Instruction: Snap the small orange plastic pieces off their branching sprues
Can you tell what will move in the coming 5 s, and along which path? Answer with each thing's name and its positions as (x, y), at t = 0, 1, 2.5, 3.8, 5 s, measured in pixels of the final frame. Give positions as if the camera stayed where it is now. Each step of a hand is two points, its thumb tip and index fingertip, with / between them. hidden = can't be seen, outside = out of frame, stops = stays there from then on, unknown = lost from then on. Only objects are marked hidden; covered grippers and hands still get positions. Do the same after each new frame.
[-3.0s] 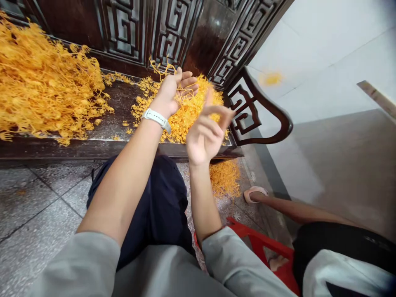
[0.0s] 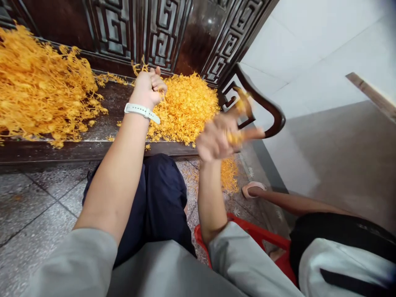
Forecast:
orange plastic branching sprue: (148, 76) hidden (153, 80) (171, 81) hidden
right hand: (225, 109)/(191, 111) (173, 130)/(175, 146) (203, 129)/(202, 142) (215, 128)/(211, 130) (197, 174)/(196, 178)

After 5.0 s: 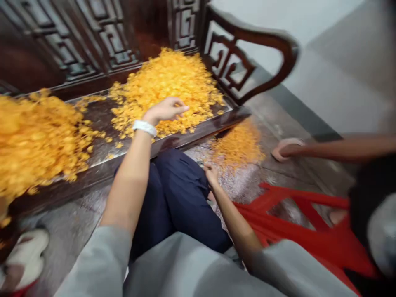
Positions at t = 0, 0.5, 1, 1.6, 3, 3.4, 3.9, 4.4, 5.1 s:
left hand: (188, 110)/(187, 112) (134, 122)/(136, 119) (95, 147)/(94, 134) (88, 142)/(94, 138) (76, 138)/(59, 125) (77, 143)/(59, 132) (96, 132)/(69, 118) (94, 122)/(84, 126) (81, 131)/(75, 125)
right hand: (206, 160)/(207, 164) (197, 155)/(198, 157) (115, 134)/(118, 136) (113, 122)/(116, 126) (95, 104)/(104, 117) (125, 94)/(125, 101) (122, 112)/(129, 114) unknown

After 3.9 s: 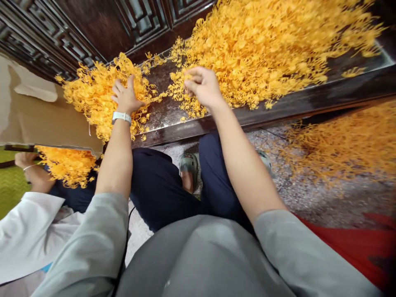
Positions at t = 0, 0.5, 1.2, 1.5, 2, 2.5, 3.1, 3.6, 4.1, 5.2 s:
orange plastic sprue with flower pieces: hidden hidden (150, 71) (154, 69) (163, 12) outside hidden hidden hidden hidden
orange plastic sprue with flower pieces: hidden hidden hidden hidden (143, 61) outside hidden hidden (247, 20) (296, 87)
left hand: (153, 98)/(134, 81) (151, 87)/(144, 91) (142, 96)/(137, 89) (136, 98)/(132, 94) (134, 100)/(127, 91) (134, 100)/(123, 84) (175, 36)/(170, 19) (205, 13)/outside (253, 22)/(250, 20) (292, 71)/(301, 67)

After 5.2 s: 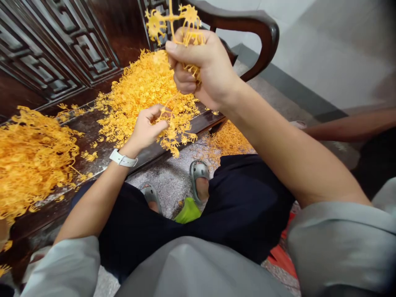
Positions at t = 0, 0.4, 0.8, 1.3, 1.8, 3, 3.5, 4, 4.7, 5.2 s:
orange plastic sprue with flower pieces: (179, 33) (176, 62) (189, 52) (161, 100) hidden hidden hidden hidden hidden hidden
orange plastic sprue with flower pieces: (173, 130) (165, 124) (161, 127) (172, 142) (163, 147) (148, 149) (141, 140) (146, 150) (139, 148) (119, 154)
left hand: (166, 123)/(170, 121) (169, 121)/(164, 124) (170, 129)/(160, 115) (170, 116)/(163, 113) (169, 119)/(158, 133) (140, 117)/(141, 130) (129, 113)/(131, 113) (145, 121)/(144, 134) (136, 118)/(137, 134) (119, 128)/(117, 144)
right hand: (159, 42)/(180, 63) (176, 76)/(193, 74) (179, 53)/(183, 64) (142, 102)/(151, 88) (160, 67)/(171, 73) unknown

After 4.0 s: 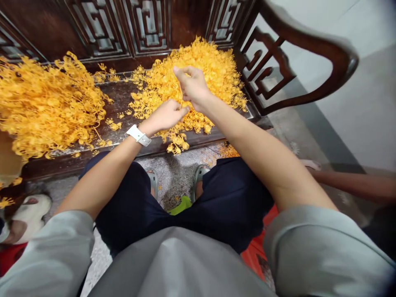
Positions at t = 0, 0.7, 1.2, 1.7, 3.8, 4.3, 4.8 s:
orange plastic sprue with flower pieces: (178, 136) (174, 132) (154, 130) (167, 130) hidden hidden (114, 126)
left hand: (188, 107)/(182, 120) (184, 101)/(177, 117) (164, 105)/(156, 121) (175, 116)/(168, 120) unknown
right hand: (170, 67)/(179, 81) (184, 48)/(200, 70) unknown

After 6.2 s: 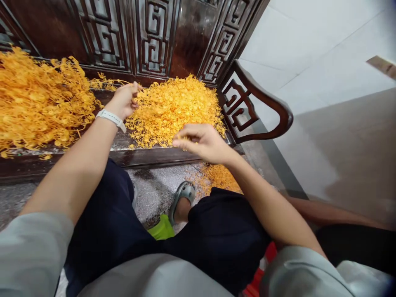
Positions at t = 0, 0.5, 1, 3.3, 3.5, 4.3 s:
orange plastic sprue with flower pieces: (127, 88) (152, 92) (145, 94) (132, 87) (140, 92) hidden
left hand: (144, 78)/(139, 90) (174, 92)/(171, 98) (161, 92)/(160, 93) (127, 79)/(125, 79) (152, 88)/(148, 91) unknown
right hand: (174, 142)/(174, 141) (186, 95)/(181, 106) (164, 115)/(172, 123) (197, 101)/(190, 112) (194, 101)/(185, 116) (145, 121)/(153, 137)

